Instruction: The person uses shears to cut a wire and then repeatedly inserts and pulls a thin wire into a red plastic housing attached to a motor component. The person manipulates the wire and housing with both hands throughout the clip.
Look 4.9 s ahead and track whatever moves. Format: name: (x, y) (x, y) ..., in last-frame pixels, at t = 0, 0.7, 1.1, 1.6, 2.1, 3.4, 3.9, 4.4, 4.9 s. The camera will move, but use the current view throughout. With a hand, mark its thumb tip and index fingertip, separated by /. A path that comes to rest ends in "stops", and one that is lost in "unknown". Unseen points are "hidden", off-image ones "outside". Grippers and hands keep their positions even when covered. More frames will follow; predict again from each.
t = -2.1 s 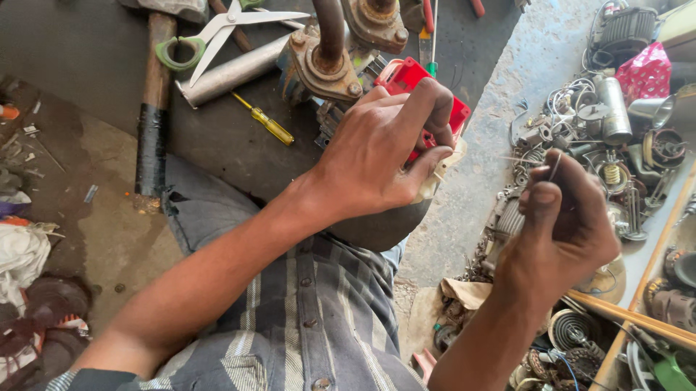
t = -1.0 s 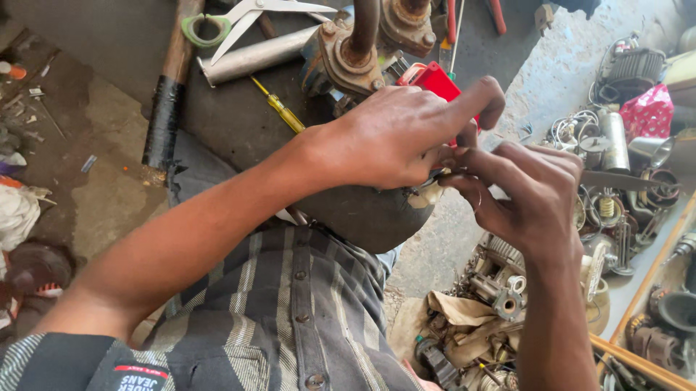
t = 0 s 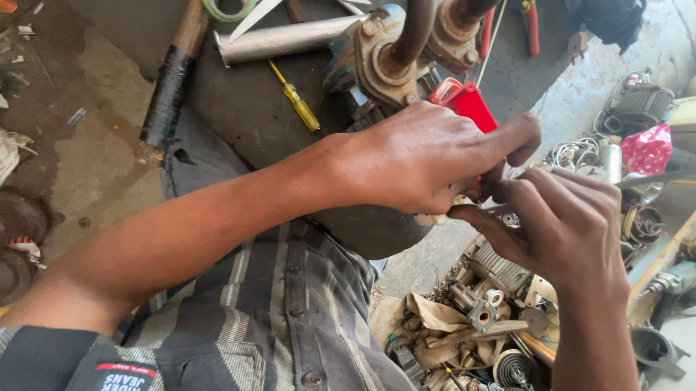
flat dark metal blade: (593, 189) (631, 263) (591, 200) hidden hidden (550, 246) (557, 264) (563, 281) (485, 200)
thin copper wire: (484, 209) (490, 225) (474, 202) (476, 204) hidden hidden (464, 213) (482, 217) (502, 220)
left hand: (476, 192)/(517, 143) (467, 187)/(512, 150) (475, 193)/(518, 148) (462, 181)/(504, 152) (460, 186)/(499, 156) (469, 187)/(506, 143) (463, 180)/(504, 131) (469, 187)/(502, 138) (470, 180)/(505, 136)
right hand: (459, 217)/(502, 196) (490, 259)/(548, 264) (460, 224)/(522, 197) (496, 282)/(579, 253) (458, 233)/(504, 231) (541, 246)/(552, 220) (466, 216)/(494, 187) (637, 293)/(635, 272) (469, 201)/(490, 187)

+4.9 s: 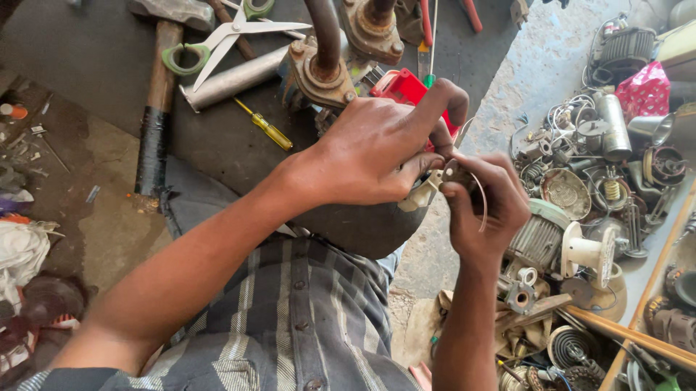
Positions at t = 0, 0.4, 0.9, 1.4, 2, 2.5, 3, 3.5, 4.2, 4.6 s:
flat dark metal blade: (462, 176) (566, 243) (400, 241) (466, 268) (418, 243) (444, 256) (487, 270) (411, 241) (455, 157) (454, 158)
thin copper wire: (478, 189) (475, 188) (470, 186) (473, 172) (492, 187) (462, 179) (462, 178) (492, 187) (485, 166) (485, 182)
left hand: (436, 159)/(450, 110) (435, 162)/(448, 111) (427, 164)/(416, 129) (434, 171)/(422, 145) (434, 173)/(421, 149) (439, 176)/(422, 155) (433, 173)/(419, 150) (431, 171)/(415, 145) (429, 167)/(416, 142) (431, 169)/(418, 141)
right hand: (448, 180)/(463, 162) (639, 233)/(615, 213) (439, 156)/(462, 151) (603, 224)/(586, 214) (467, 157)/(476, 153) (560, 217)/(524, 185) (611, 230)/(624, 230) (447, 161)/(472, 158) (433, 161)/(472, 148) (441, 158)/(469, 151)

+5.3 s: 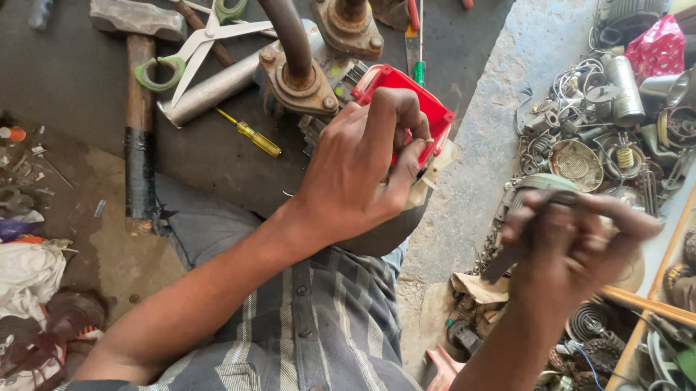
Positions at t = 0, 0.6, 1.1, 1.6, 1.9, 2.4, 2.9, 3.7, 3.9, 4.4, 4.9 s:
flat dark metal blade: (522, 241) (427, 155) (565, 229) (446, 155) (455, 159) (534, 242) (455, 156) (447, 246) (441, 232) (574, 251) (465, 150)
thin copper wire: (461, 167) (442, 159) (461, 152) (457, 162) (483, 180) (470, 164) (469, 177) (464, 167) (473, 167) (471, 167) (458, 191)
left hand: (417, 144)/(407, 121) (405, 147)/(404, 106) (423, 149)/(412, 110) (424, 152)/(413, 110) (429, 153)/(414, 116) (435, 161)/(419, 125) (431, 160)/(419, 121) (436, 161)/(424, 128) (433, 161)/(421, 126) (434, 159)/(419, 131) (425, 149)/(431, 106)
right hand: (560, 207)/(579, 207) (419, 170)/(434, 153) (612, 205)/(642, 189) (438, 172)/(448, 138) (446, 175)/(460, 148) (596, 233)/(589, 200) (447, 174)/(457, 148) (485, 219)/(499, 174) (447, 189)/(471, 149) (648, 236)/(641, 205) (417, 184)/(467, 136)

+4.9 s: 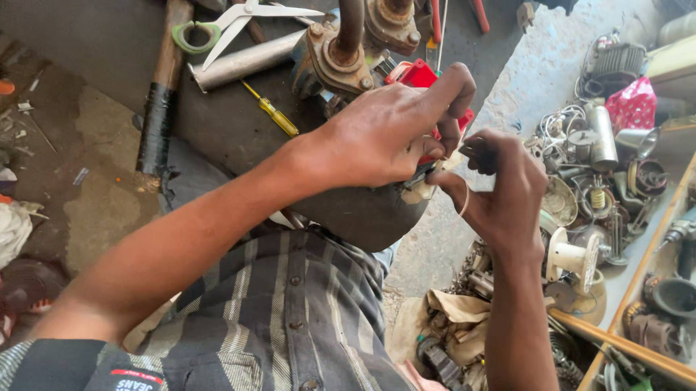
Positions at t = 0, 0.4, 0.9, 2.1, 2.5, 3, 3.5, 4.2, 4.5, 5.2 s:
flat dark metal blade: (474, 153) (466, 159) (456, 166) (420, 225) (499, 297) (415, 249) (427, 275) (403, 252) (402, 256) (444, 280)
thin copper wire: (464, 190) (461, 188) (457, 195) (467, 179) (476, 180) (472, 169) (472, 170) (461, 164) (445, 166) (479, 185)
left hand: (439, 146)/(454, 105) (428, 146)/(448, 111) (425, 145)/(446, 113) (435, 165)/(432, 112) (433, 166)/(426, 126) (432, 156)/(424, 131) (435, 154)/(421, 133) (434, 156)/(417, 134) (434, 157)/(416, 136) (441, 163)/(438, 148)
right hand: (425, 180)/(478, 142) (454, 220)/(498, 207) (413, 174)/(455, 160) (452, 155)/(434, 174) (655, 261)/(585, 265) (455, 160)/(423, 185) (517, 183)/(475, 206) (460, 148)/(425, 174) (472, 161)/(436, 187) (538, 215)/(493, 234)

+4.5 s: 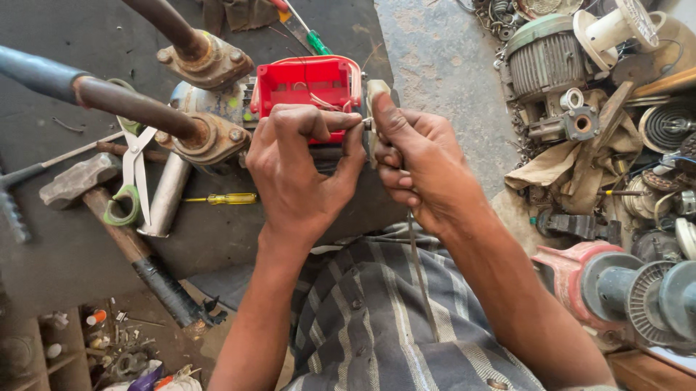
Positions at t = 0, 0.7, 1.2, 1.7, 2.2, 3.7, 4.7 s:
flat dark metal blade: (410, 223) (469, 205) (440, 159) (405, 105) (556, 61) (367, 120) (592, 30)
thin copper wire: (372, 123) (417, 107) (362, 77) (376, 106) (355, 123) (354, 120) (357, 104)
left hand: (358, 124)/(318, 131) (366, 124)/(343, 123) (321, 113)/(301, 111) (311, 124)/(287, 93) (322, 125)/(295, 110) (318, 112)/(299, 93) (337, 114)/(309, 94)
right hand: (389, 96)/(386, 141) (496, 77)/(478, 125) (444, 124)/(432, 91) (358, 154)/(338, 85) (494, 86)/(509, 61) (376, 127)/(376, 117) (516, 16)/(537, 0)

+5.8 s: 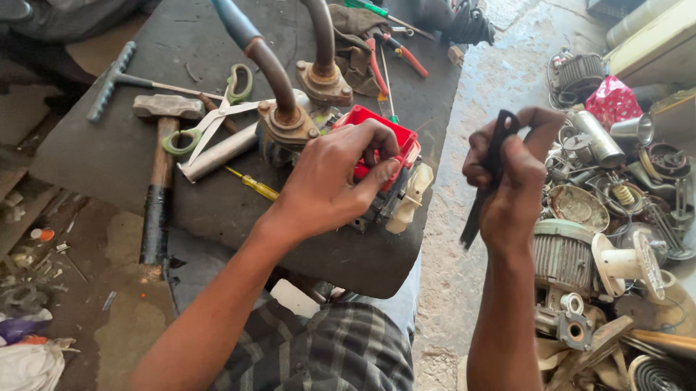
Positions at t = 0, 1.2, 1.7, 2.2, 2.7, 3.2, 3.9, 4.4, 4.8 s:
flat dark metal blade: (488, 179) (453, 207) (440, 195) (426, 183) (452, 264) (462, 255) (474, 244) (478, 155) hidden
thin copper wire: hidden (448, 216) (432, 205) (440, 185) (451, 192) (426, 192) (417, 187) hidden hidden
left hand: (392, 167)/(386, 154) (396, 182)/(414, 176) (399, 180)/(409, 175) (392, 186)/(387, 155) (409, 184)/(392, 157) (409, 187)/(394, 163) (406, 184)/(392, 164) (376, 160)/(396, 127) (411, 156)/(433, 118)
right hand: (509, 132)/(517, 129) (417, 215)/(454, 203) (529, 253)/(539, 249) (407, 165)/(411, 186) (478, 175)/(467, 213) (612, 234)/(562, 264) (462, 234)/(482, 235) (448, 209)/(472, 153) (437, 175)/(470, 140)

